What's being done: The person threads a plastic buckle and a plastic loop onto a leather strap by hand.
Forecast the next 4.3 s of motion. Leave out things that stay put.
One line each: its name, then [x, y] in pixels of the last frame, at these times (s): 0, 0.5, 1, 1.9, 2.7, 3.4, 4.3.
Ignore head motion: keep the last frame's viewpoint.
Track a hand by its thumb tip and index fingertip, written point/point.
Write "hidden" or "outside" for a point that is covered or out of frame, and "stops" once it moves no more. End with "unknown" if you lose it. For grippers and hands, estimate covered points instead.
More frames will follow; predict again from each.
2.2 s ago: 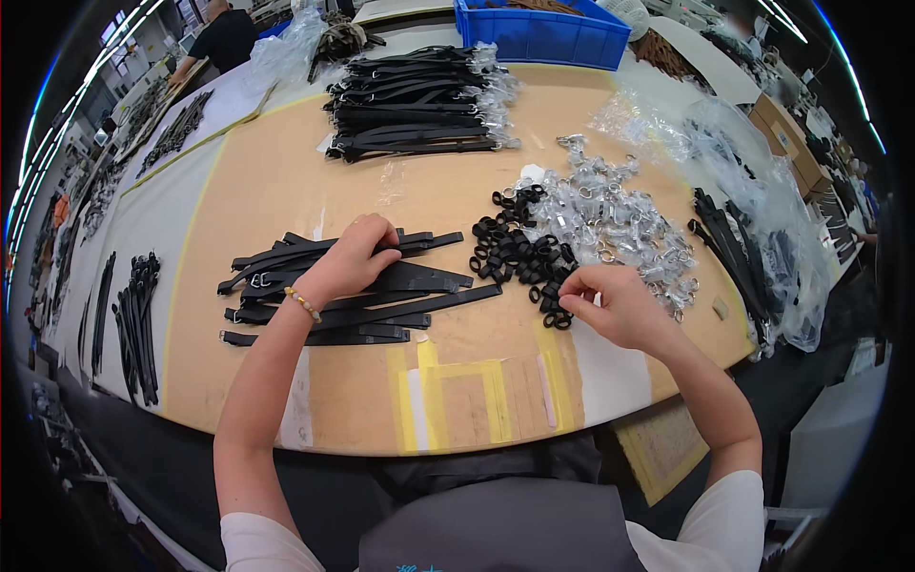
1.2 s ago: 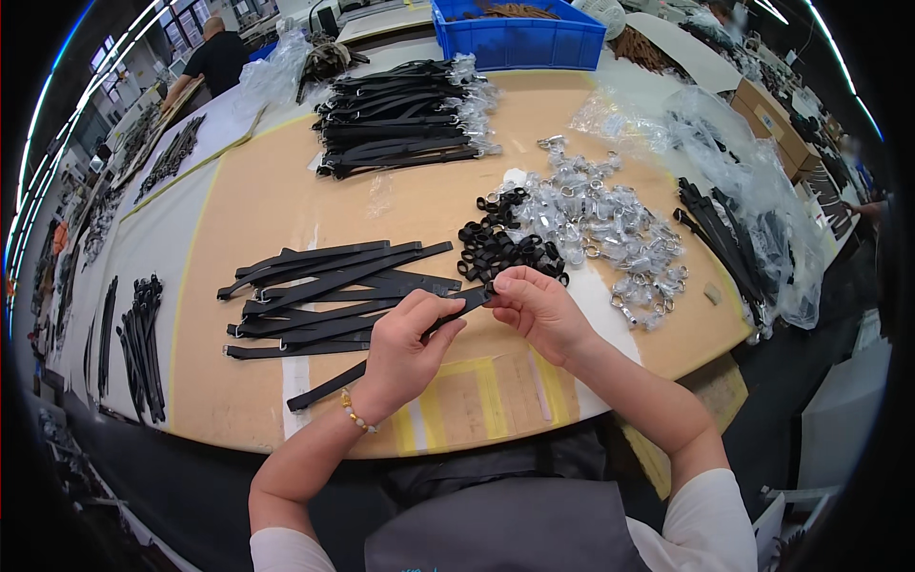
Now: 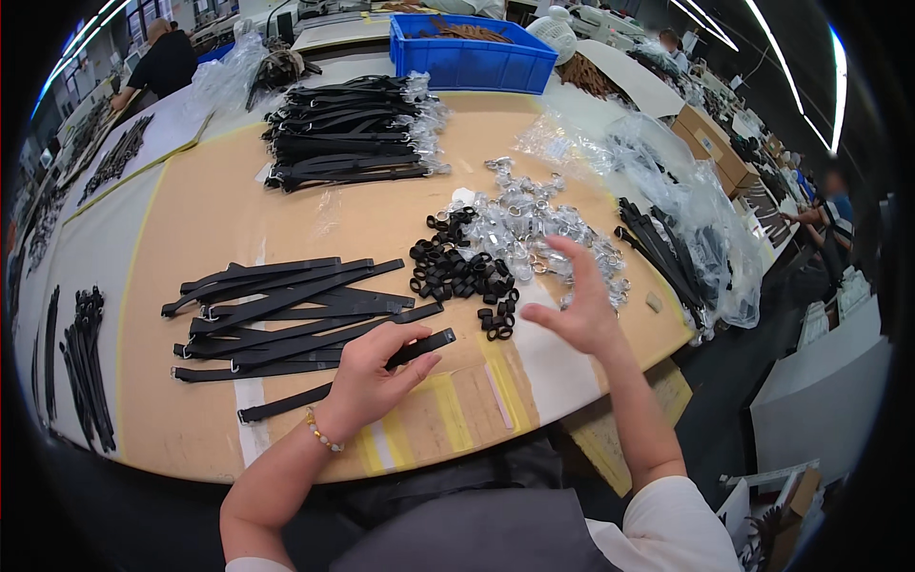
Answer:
black leather strap: [347, 382] [354, 379] [348, 379] [342, 369] [334, 355] [332, 373] [332, 378]
plastic-wrapped silver clasp buckle: hidden hidden [530, 299] [502, 285] [422, 329] [430, 346] [429, 344]
left hand: [432, 359]/[426, 333] [423, 360]/[424, 339] [421, 357]/[419, 336] [417, 342]/[415, 320] [411, 345]/[403, 329] [415, 365]/[407, 345] [417, 365]/[408, 347]
right hand: [525, 313]/[552, 247] [522, 285]/[556, 249] [528, 303]/[534, 298] [504, 290]/[497, 273] [440, 313]/[429, 308] [421, 354]/[425, 357] [418, 350]/[426, 356]

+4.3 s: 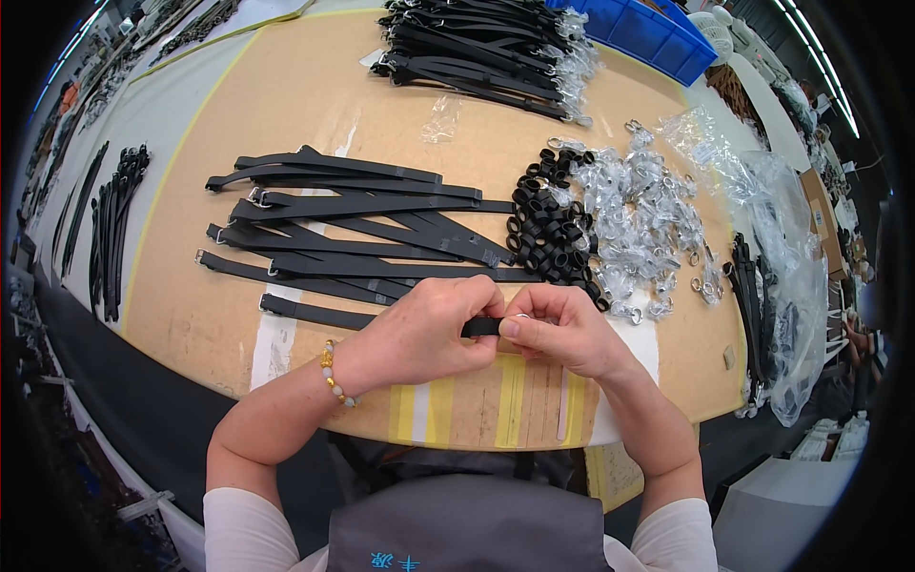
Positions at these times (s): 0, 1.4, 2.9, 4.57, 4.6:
black leather strap: [386, 323] [400, 377] [400, 361] stops
plastic-wrapped silver clasp buckle: [516, 320] [536, 372] [551, 375] stops
left hand: [492, 338]/[492, 315] [520, 397]/[497, 396] [499, 318]/[516, 275] [506, 310]/[505, 283] [507, 311]/[506, 284]
right hand: [503, 324]/[506, 330] [536, 378]/[538, 369] [516, 301]/[516, 286] [561, 278]/[551, 265] [558, 279]/[547, 265]

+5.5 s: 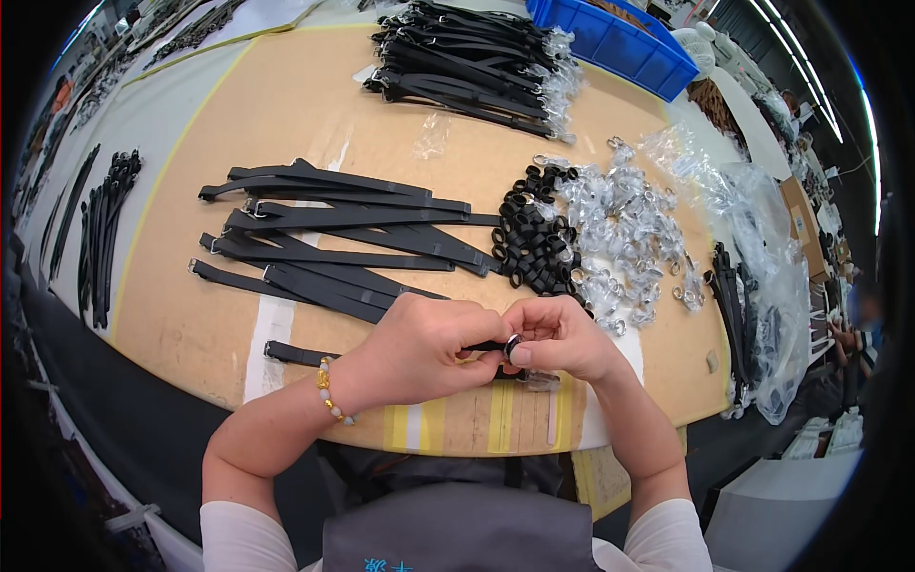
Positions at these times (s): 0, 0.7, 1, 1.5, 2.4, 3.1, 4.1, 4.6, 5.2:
black leather strap: [383, 317] [382, 332] [382, 332] [382, 334] [386, 335] [371, 355] [381, 348] stops
small black loop: hidden [471, 336] hidden hidden hidden [454, 371] [453, 355] stops
plastic-wrapped silver clasp buckle: [512, 345] [509, 333] [509, 334] [509, 332] [514, 335] hidden [527, 367] stops
left hand: [496, 357]/[499, 341] [483, 349]/[485, 325] [484, 351]/[486, 327] [483, 350]/[489, 325] [493, 354]/[479, 350] [373, 297]/[368, 291] [480, 297]/[471, 272] [474, 300]/[467, 275] [471, 298]/[466, 276]
right hand: [510, 355]/[499, 340] [500, 336]/[505, 343] [500, 336]/[502, 344] [493, 337]/[498, 344] [507, 347]/[505, 344] [498, 385]/[506, 373] [518, 291]/[525, 287] [540, 278]/[527, 259] [545, 269]/[526, 250]

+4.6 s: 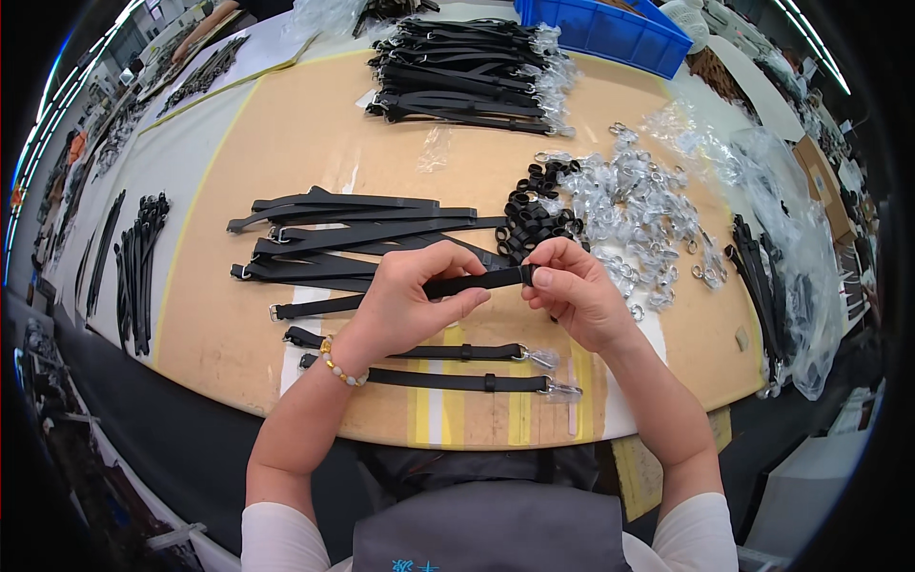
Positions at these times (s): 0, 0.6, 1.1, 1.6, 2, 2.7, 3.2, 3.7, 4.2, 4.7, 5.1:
black leather strap: [400, 295] [398, 295] [396, 299] [418, 307] [412, 312] [393, 309] [398, 311] [386, 323] [390, 331] stops
small black loop: [526, 275] [531, 269] [528, 271] [492, 303] hidden hidden hidden hidden hidden hidden hidden
plastic-wrapped silver clasp buckle: hidden hidden hidden hidden [624, 320] [529, 302] [505, 299] [517, 329] hidden hidden hidden
left hand: [480, 298]/[471, 276] [477, 297]/[469, 276] [484, 301]/[477, 280] [498, 322]/[500, 284] [488, 317]/[494, 296] [489, 309]/[493, 286] [490, 314]/[490, 292] [498, 342]/[506, 325] [494, 346]/[491, 322] stops
right hand: [540, 271]/[528, 255] [546, 262]/[526, 246] [535, 269]/[528, 251] [520, 302]/[533, 275] [631, 330]/[638, 313] [550, 280]/[524, 276] [554, 284]/[526, 274] [510, 331]/[504, 331] [509, 328]/[511, 337] [508, 330]/[513, 338] [502, 333]/[508, 339]

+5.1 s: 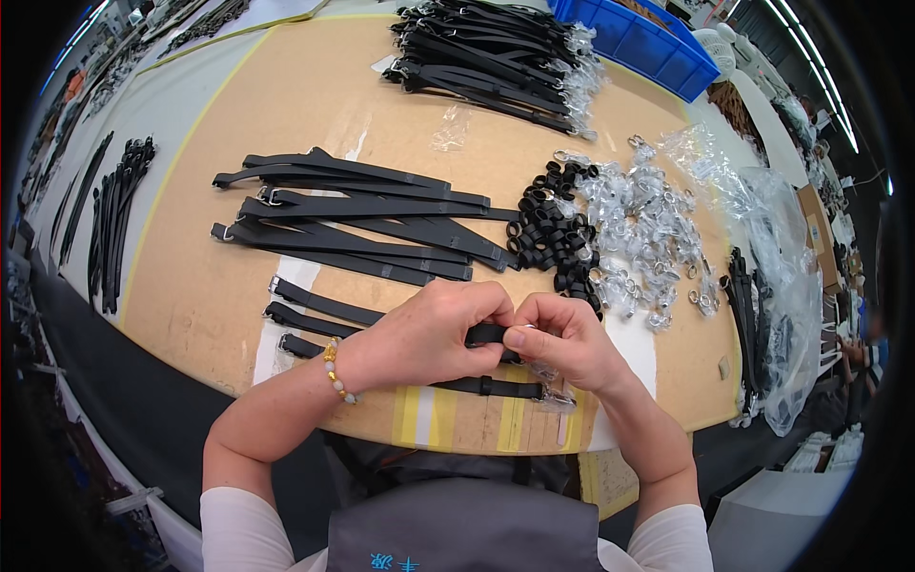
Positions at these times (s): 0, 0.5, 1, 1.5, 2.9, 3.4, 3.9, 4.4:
black leather strap: [389, 323] [403, 325] [403, 346] [390, 332] stops
black leather strap: hidden hidden hidden [326, 260] [403, 299] [413, 297] [410, 294] [411, 304]
small black loop: hidden [468, 332] [464, 357] [465, 335] stops
small black loop: hidden hidden hidden hidden [512, 315] [473, 303] hidden hidden
plastic-wrapped silver clasp buckle: hidden [533, 332] [536, 343] [539, 354] stops
plastic-wrapped silver clasp buckle: hidden hidden hidden hidden hidden [609, 284] [567, 295] [520, 312]
left hand: [494, 348]/[501, 326] [494, 355]/[516, 309] [412, 241]/[412, 234] [419, 260]/[411, 245] [504, 332]/[524, 287] [495, 318]/[504, 294] [502, 315]/[506, 291] [503, 329]/[505, 302]
right hand: [507, 335]/[510, 341] [520, 339]/[512, 345] [493, 361]/[506, 368] [543, 305]/[549, 305] [543, 299]/[536, 291] [618, 296]/[626, 286] [587, 290]/[574, 278] [568, 294]/[528, 280]

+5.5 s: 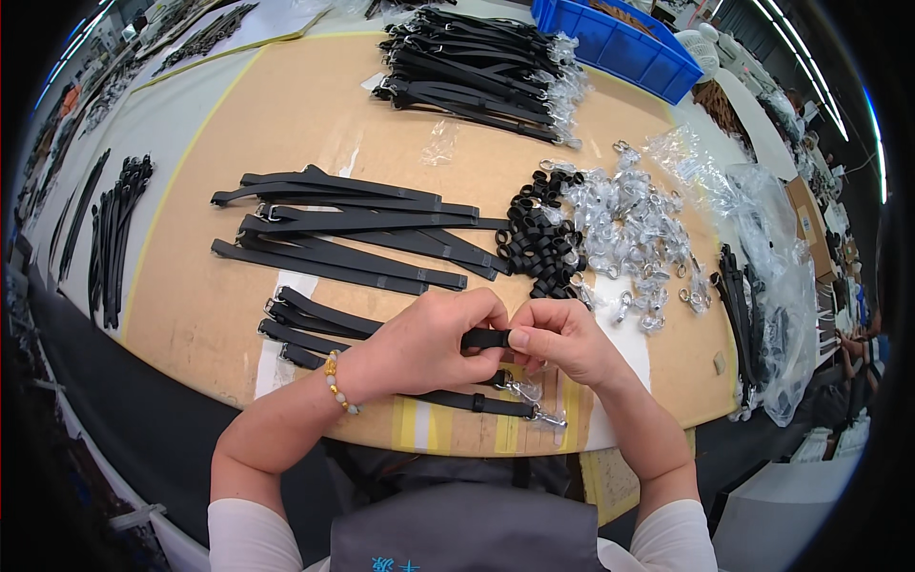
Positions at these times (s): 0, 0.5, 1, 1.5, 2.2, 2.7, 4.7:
black leather strap: [319, 270] [319, 270] [319, 270] [319, 270] [319, 270] [320, 272] [388, 308]
small black loop: hidden hidden hidden [464, 340] [435, 347] [418, 350] hidden
small black loop: hidden hidden hidden hidden hidden [540, 294] [472, 322]
plastic-wrapped silver clasp buckle: hidden hidden hidden [533, 337] [509, 364] [518, 380] [518, 380]
left hand: [494, 353]/[497, 327] [494, 351]/[497, 329] [494, 354]/[508, 325] [491, 359]/[509, 320] [477, 348]/[462, 343] [399, 291]/[393, 278] [489, 349]/[497, 317]
right hand: [511, 332]/[510, 342] [509, 334]/[510, 346] [503, 339]/[504, 346] [521, 349]/[520, 352] [495, 386]/[503, 379] [529, 307]/[538, 298] [580, 269]/[578, 263]

